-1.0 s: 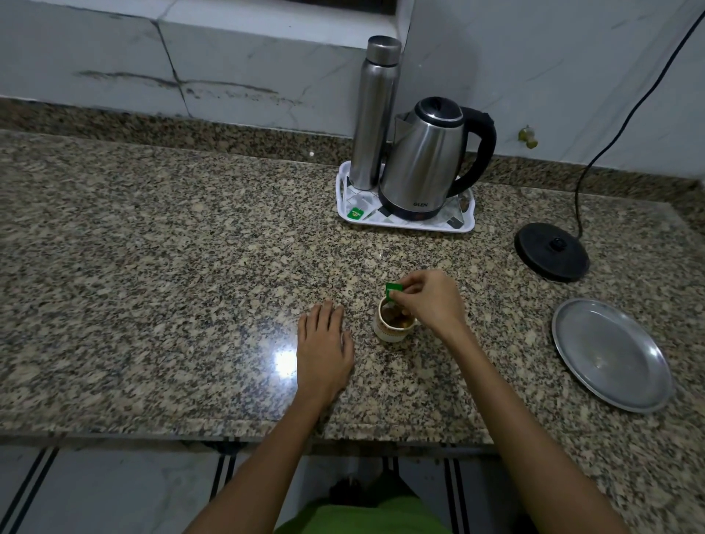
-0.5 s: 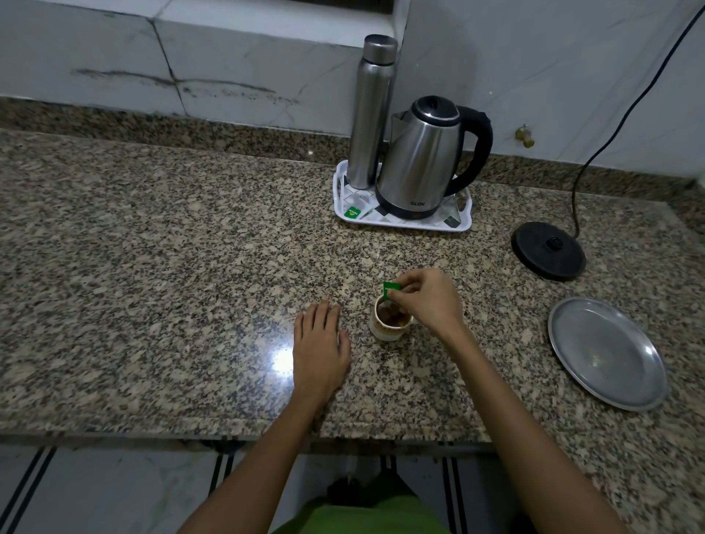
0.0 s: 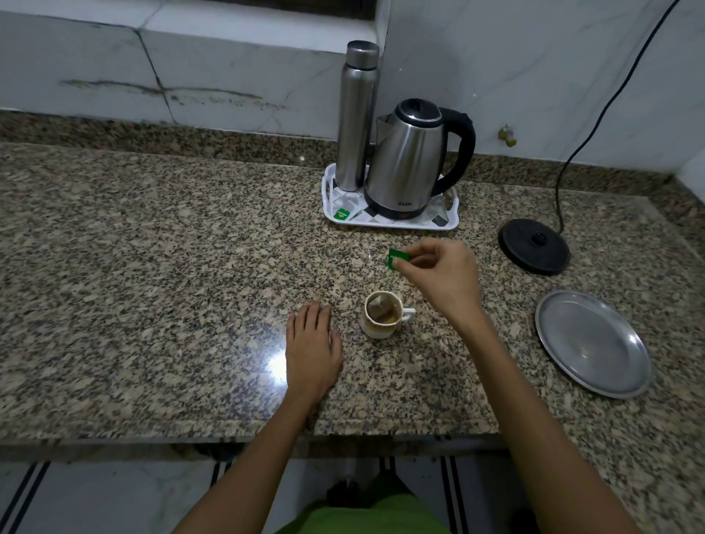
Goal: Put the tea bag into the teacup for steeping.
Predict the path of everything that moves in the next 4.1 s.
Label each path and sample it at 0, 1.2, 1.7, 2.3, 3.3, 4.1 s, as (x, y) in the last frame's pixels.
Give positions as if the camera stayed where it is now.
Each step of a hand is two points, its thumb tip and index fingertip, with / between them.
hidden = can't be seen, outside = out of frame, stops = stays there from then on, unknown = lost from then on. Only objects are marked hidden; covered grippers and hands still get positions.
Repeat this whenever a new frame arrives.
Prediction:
left hand: (333, 327)/(325, 304) (404, 309)/(390, 297) (386, 300)/(379, 293) (382, 298)/(377, 292) (341, 316)/(340, 298) (346, 334)/(343, 306)
right hand: (393, 260)/(398, 252) (418, 233)/(423, 224) (400, 282)/(397, 279) (383, 307)/(387, 300) (385, 299)/(390, 300) (388, 317)/(393, 315)

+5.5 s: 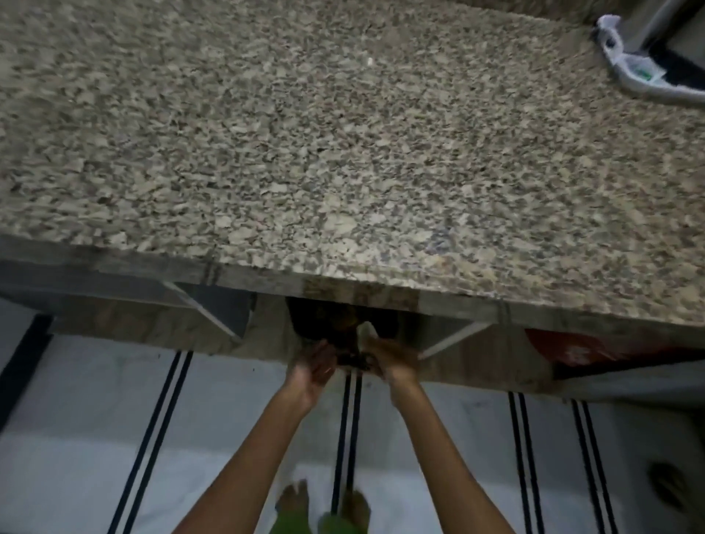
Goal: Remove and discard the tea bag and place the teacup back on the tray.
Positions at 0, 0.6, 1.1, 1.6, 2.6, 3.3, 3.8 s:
left hand: (315, 347)/(329, 345) (290, 333)/(295, 329) (322, 349)/(336, 344) (604, 208)/(594, 169) outside outside outside
right hand: (362, 339)/(364, 351) (323, 318)/(323, 322) (363, 348)/(368, 348) outside outside outside outside

